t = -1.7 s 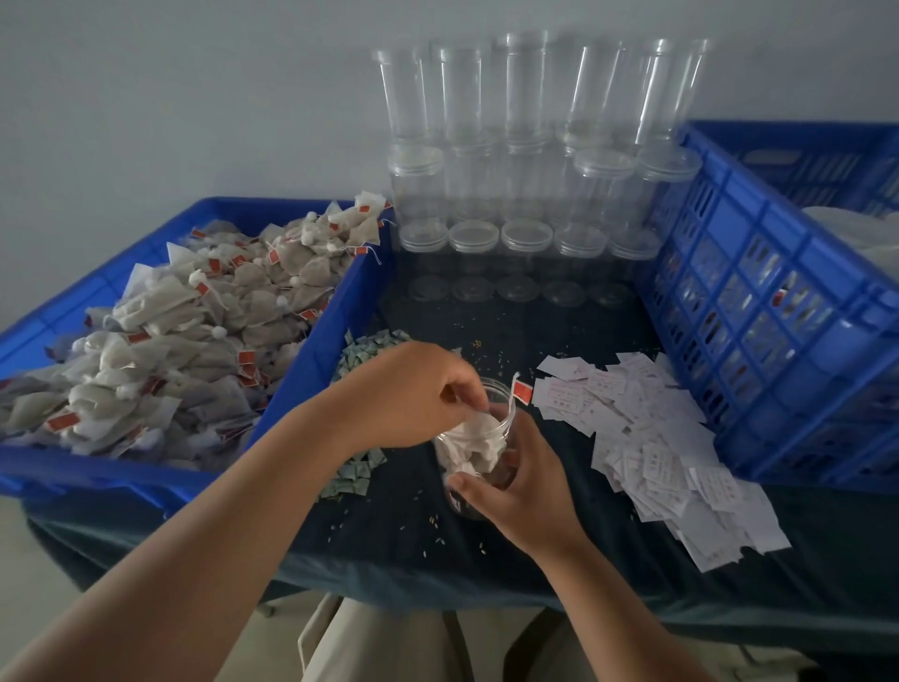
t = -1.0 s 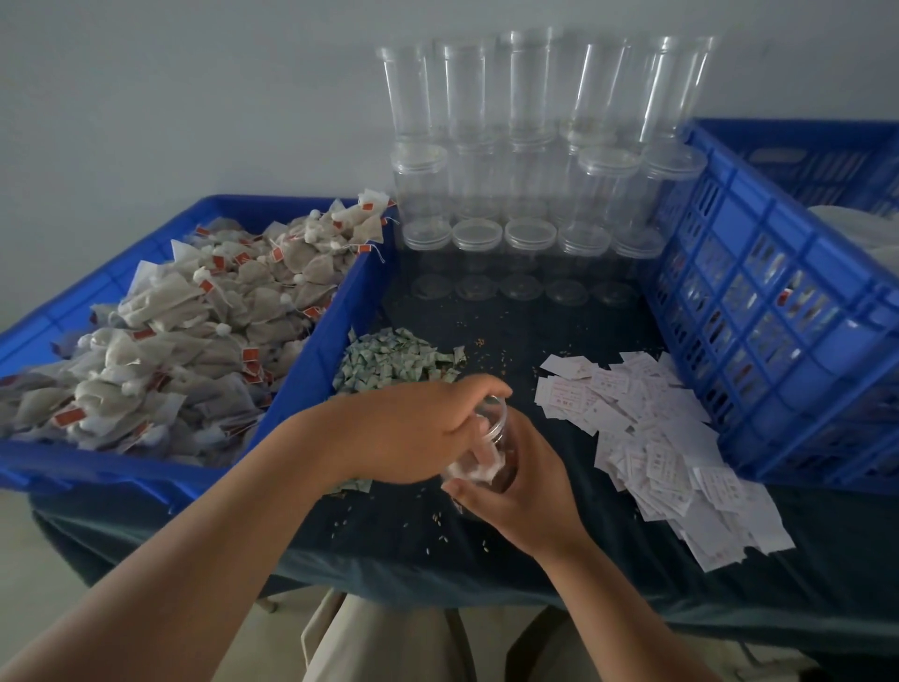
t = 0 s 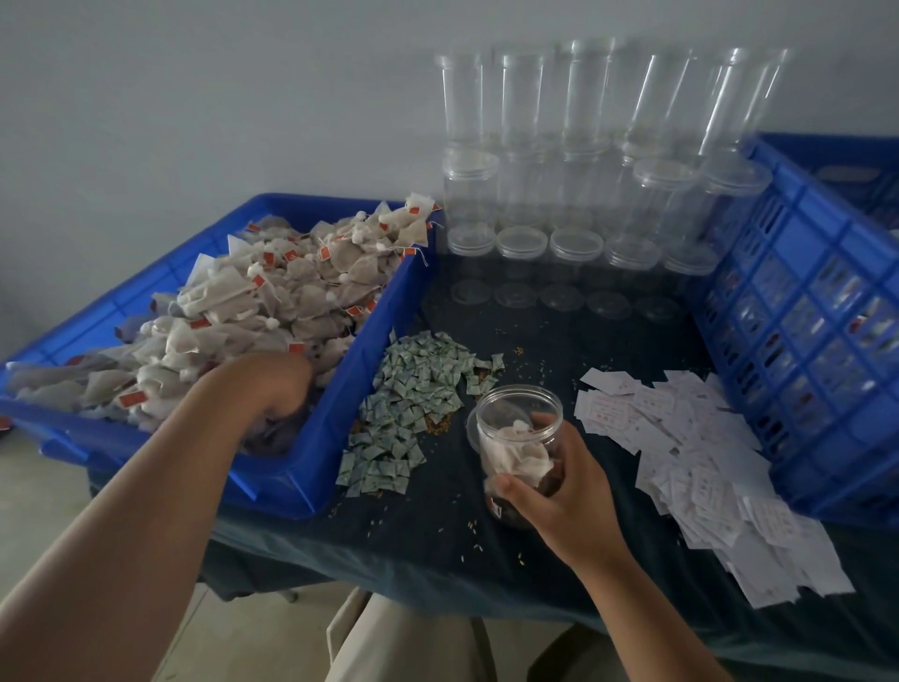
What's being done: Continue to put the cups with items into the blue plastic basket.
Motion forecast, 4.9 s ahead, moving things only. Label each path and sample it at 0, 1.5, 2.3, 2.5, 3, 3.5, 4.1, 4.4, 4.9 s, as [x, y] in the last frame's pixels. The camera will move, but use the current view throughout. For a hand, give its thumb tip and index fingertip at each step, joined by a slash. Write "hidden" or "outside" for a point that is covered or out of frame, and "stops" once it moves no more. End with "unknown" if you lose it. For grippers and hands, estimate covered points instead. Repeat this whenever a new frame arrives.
clear plastic jar: [520, 456] [530, 450] [527, 450] [527, 448] [569, 454] [605, 462] [608, 464] [609, 462] [602, 469]
small green sachet: hidden hidden [444, 357] [507, 353] [553, 394] [596, 434] stops
white paper slip: hidden hidden hidden hidden hidden hidden hidden [591, 348] [601, 425]
left hand: [297, 388]/[292, 392] [452, 405]/[439, 380] [446, 348]/[445, 350] [500, 343]/[501, 337] [544, 343]/[549, 351] [595, 417]/[593, 407] [588, 431]/[576, 433] [587, 346]/[586, 355] [597, 412]/[627, 421]
right hand: [493, 475]/[526, 421] [505, 466]/[535, 419] [505, 464]/[534, 415] [501, 464]/[536, 414] [539, 489]/[585, 418] [571, 478]/[615, 432] [578, 478]/[618, 432] [577, 475]/[614, 434] [568, 483]/[607, 438]

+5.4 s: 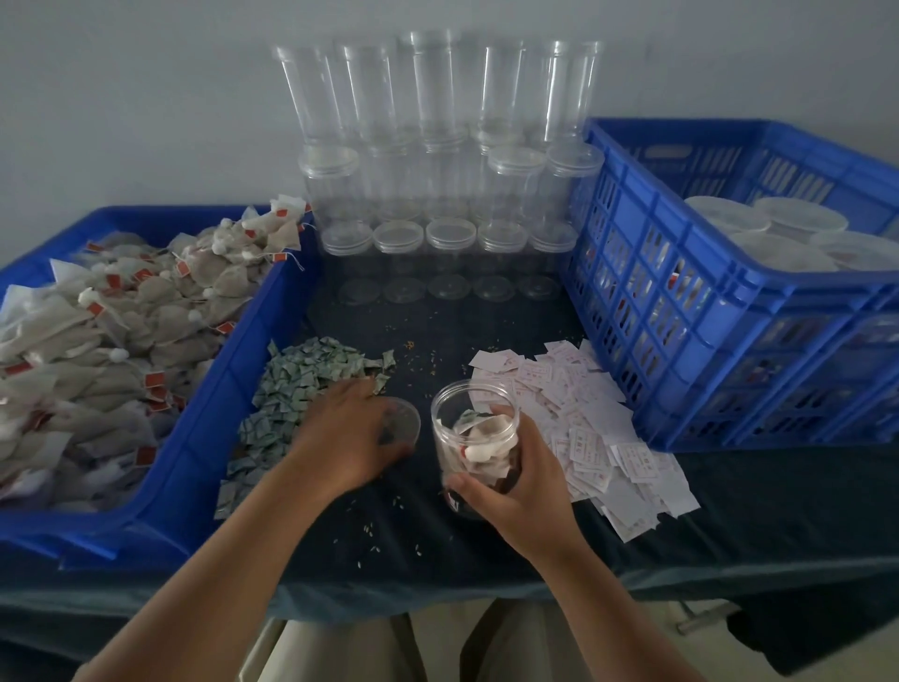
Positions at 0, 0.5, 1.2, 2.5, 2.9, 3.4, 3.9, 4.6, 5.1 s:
clear plastic jar: [476, 444] [473, 448] [482, 452] hidden hidden [477, 473] [480, 474] [485, 475] hidden
clear round lid: [392, 425] [396, 423] [475, 424] [498, 429] [497, 430] [495, 432] [498, 420] [493, 419] [500, 430]
left hand: [413, 447]/[393, 410] [425, 424]/[397, 362] [529, 483]/[504, 376] [541, 445]/[525, 427] [547, 438]/[499, 387] [532, 457]/[531, 447] [518, 413]/[494, 415] [518, 413]/[452, 384] [534, 432]/[515, 405]
right hand: [446, 475]/[485, 410] [446, 480]/[479, 412] [445, 492]/[469, 420] [448, 494]/[471, 434] [437, 486]/[462, 423] [441, 492]/[469, 426] [453, 492]/[466, 436] [443, 490]/[478, 426] [449, 486]/[466, 430]

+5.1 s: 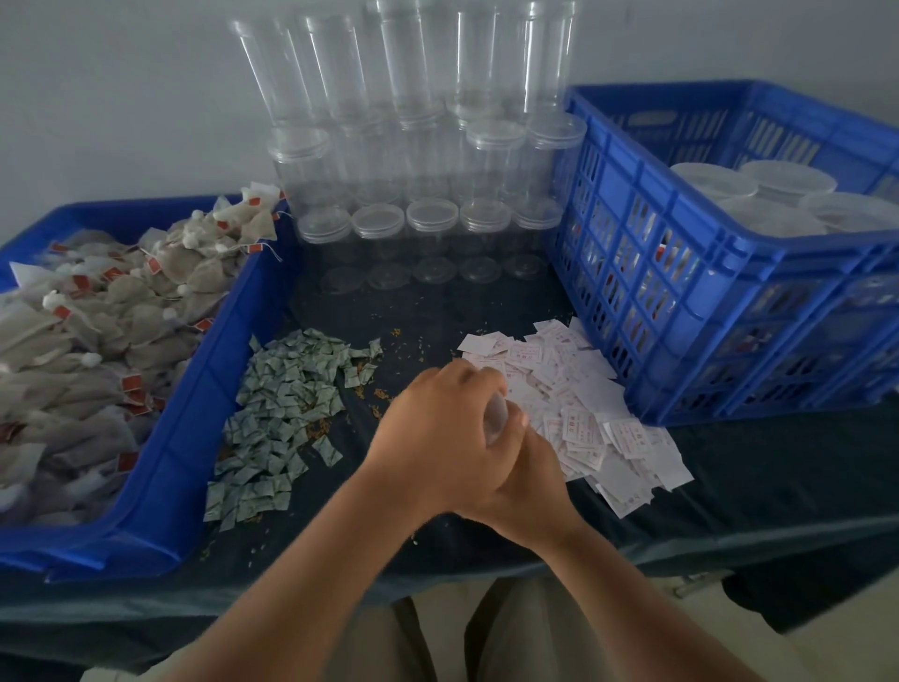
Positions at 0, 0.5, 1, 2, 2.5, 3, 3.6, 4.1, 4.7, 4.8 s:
clear plastic jar: hidden hidden hidden [474, 460] [466, 475] [489, 450] [477, 444] [464, 438] outside outside
clear round lid: [489, 415] [499, 412] [490, 407] [472, 422] [472, 414] [488, 419] [478, 414] [463, 404] outside outside
left hand: [523, 415]/[504, 388] [527, 401]/[484, 378] [534, 401]/[487, 374] [495, 431]/[511, 403] [501, 440]/[510, 393] [532, 442]/[512, 349] [524, 449]/[498, 346] [454, 415]/[460, 382] [769, 84]/[775, 147] [816, 93]/[844, 163]
right hand: [440, 473]/[455, 416] [437, 479]/[447, 430] [432, 482]/[442, 419] [432, 485]/[447, 420] [449, 486]/[453, 429] [448, 491]/[457, 420] [446, 473]/[462, 396] [435, 482]/[472, 376] outside outside

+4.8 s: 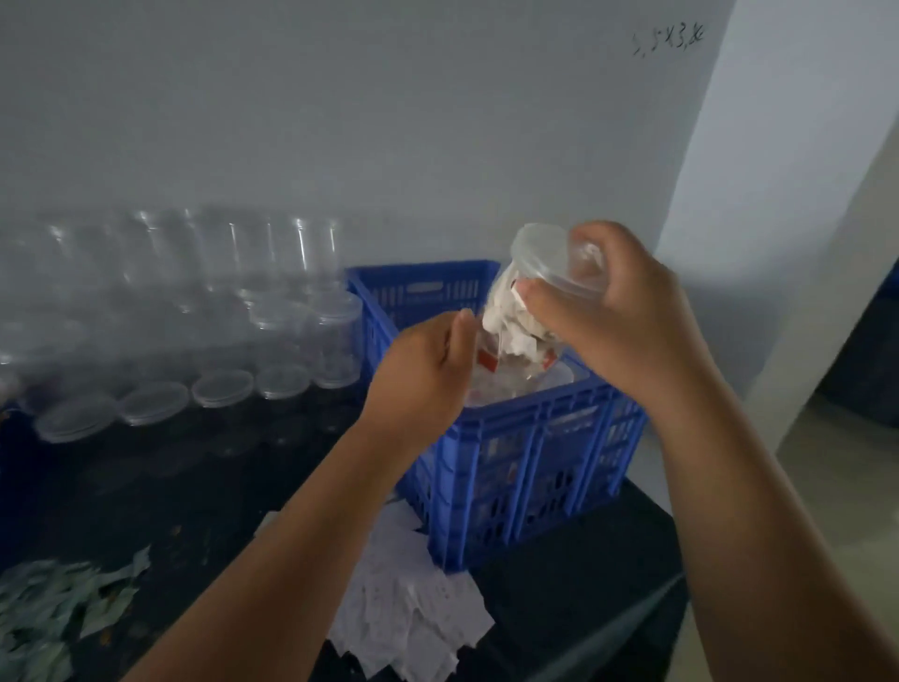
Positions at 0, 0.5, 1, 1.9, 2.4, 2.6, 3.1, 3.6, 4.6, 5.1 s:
clear plastic jar: [534, 302] [580, 352] hidden hidden hidden hidden hidden hidden hidden hidden
clear round lid: [559, 259] [584, 331] hidden hidden hidden hidden hidden hidden hidden hidden
clear plastic jar: [56, 377] [56, 377] [56, 377] [56, 377] [56, 377] [53, 378] [74, 376] [218, 617] [268, 625] [232, 639]
clear round lid: [39, 340] [39, 340] [39, 340] [39, 340] [39, 340] [30, 339] [40, 329] [186, 577] [211, 616] [170, 610]
left hand: [465, 316]/[491, 362] [484, 371]/[506, 378] [479, 367]/[503, 367] [196, 628]/[197, 625] [207, 626]/[189, 633] [191, 621]/[183, 628] [147, 640]/[186, 616] [120, 626]/[165, 618] [258, 620]/[270, 594] [246, 583]/[190, 552]
right hand: [528, 281]/[561, 231] [554, 349]/[583, 327] [537, 309]/[554, 300] [225, 411]/[252, 351] outside/[41, 320] outside/[38, 326] [2, 362]/[76, 298] [157, 653]/[225, 528] [176, 679]/[217, 592] outside/[202, 586]

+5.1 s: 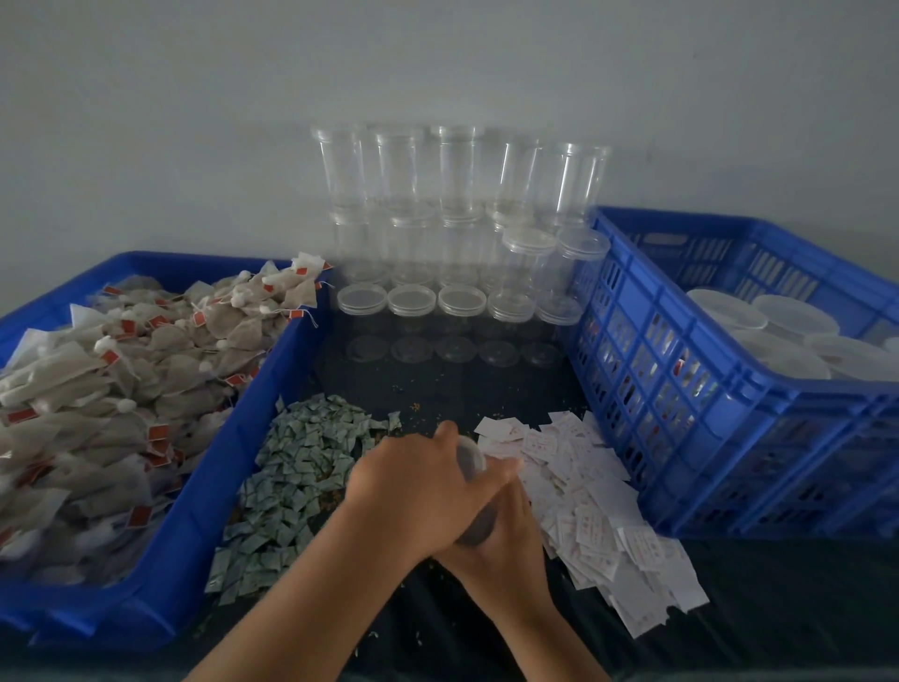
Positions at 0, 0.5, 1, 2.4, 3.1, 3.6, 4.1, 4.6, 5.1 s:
clear plastic jar: [472, 506] [466, 506] [496, 484] [469, 501] [472, 498] [451, 510] [457, 510] stops
clear round lid: [457, 464] [454, 469] [414, 478] [412, 512] stops
bunch of white tea bags: hidden hidden hidden [157, 373] [193, 326] [419, 391] [450, 409] [451, 431] [460, 459]
left hand: [521, 466]/[451, 427] [497, 518]/[483, 432] [393, 458]/[407, 441] [172, 408]/[178, 382] [207, 311]/[202, 340] [412, 354]/[437, 388] [457, 378]/[459, 397] [483, 436]/[449, 442] [470, 460]/[450, 453]
right hand: [411, 528]/[463, 456] [416, 530]/[464, 455] [463, 501]/[517, 445] [432, 534]/[478, 461] [436, 529]/[473, 461] [415, 539]/[458, 460] [424, 541]/[472, 467] [427, 540]/[476, 463] [432, 534]/[468, 474]

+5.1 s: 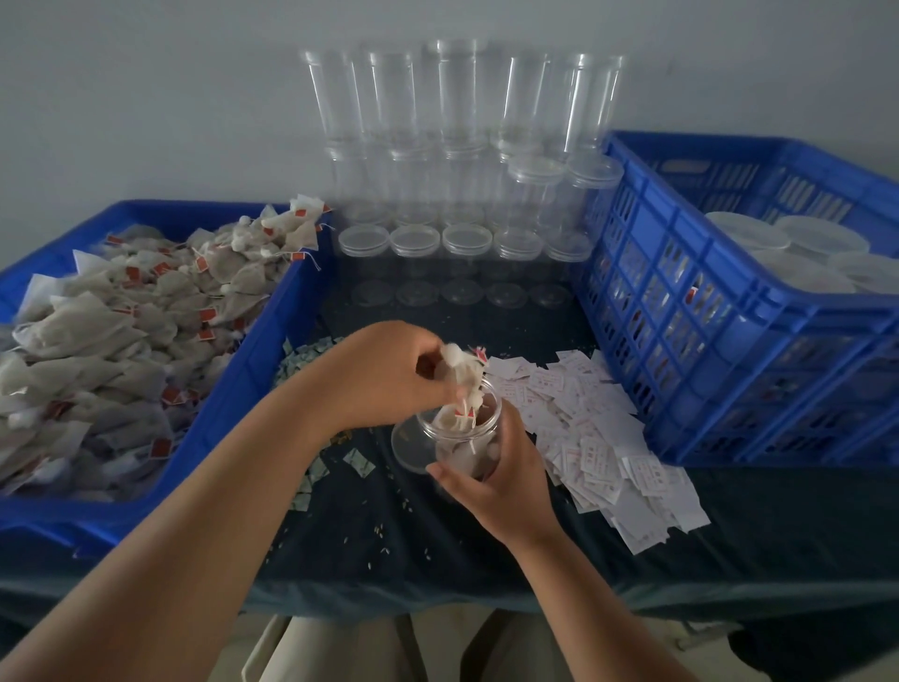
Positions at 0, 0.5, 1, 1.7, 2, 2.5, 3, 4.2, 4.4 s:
clear plastic jar: [464, 439] [459, 438] [455, 433] [454, 433] [466, 439] [456, 432] [455, 433] [499, 428] [497, 427]
bunch of white tea bags: [461, 387] [464, 429] [458, 425] [457, 427] [471, 457] [458, 454] [458, 455] [500, 448] [499, 447]
white tea bag with red tag: hidden hidden hidden [390, 331] [470, 415] [448, 424] [448, 425] [490, 418] [490, 418]
small green sachet: [358, 461] [358, 461] [358, 461] [358, 461] [358, 461] [358, 461] hidden [511, 417] [510, 417]
left hand: [470, 386]/[451, 381] [307, 308]/[332, 300] [235, 358]/[238, 371] [394, 292]/[408, 284] [460, 400]/[499, 391] [387, 338]/[416, 328] [377, 449]/[365, 451] [492, 381]/[497, 389] [497, 358]/[505, 349]
right hand: [434, 456]/[470, 404] [428, 468]/[471, 396] [425, 467]/[464, 397] [421, 463]/[460, 396] [423, 463]/[462, 397] [427, 467]/[472, 392] [429, 467]/[470, 393] [463, 456]/[506, 400] [465, 456]/[508, 400]

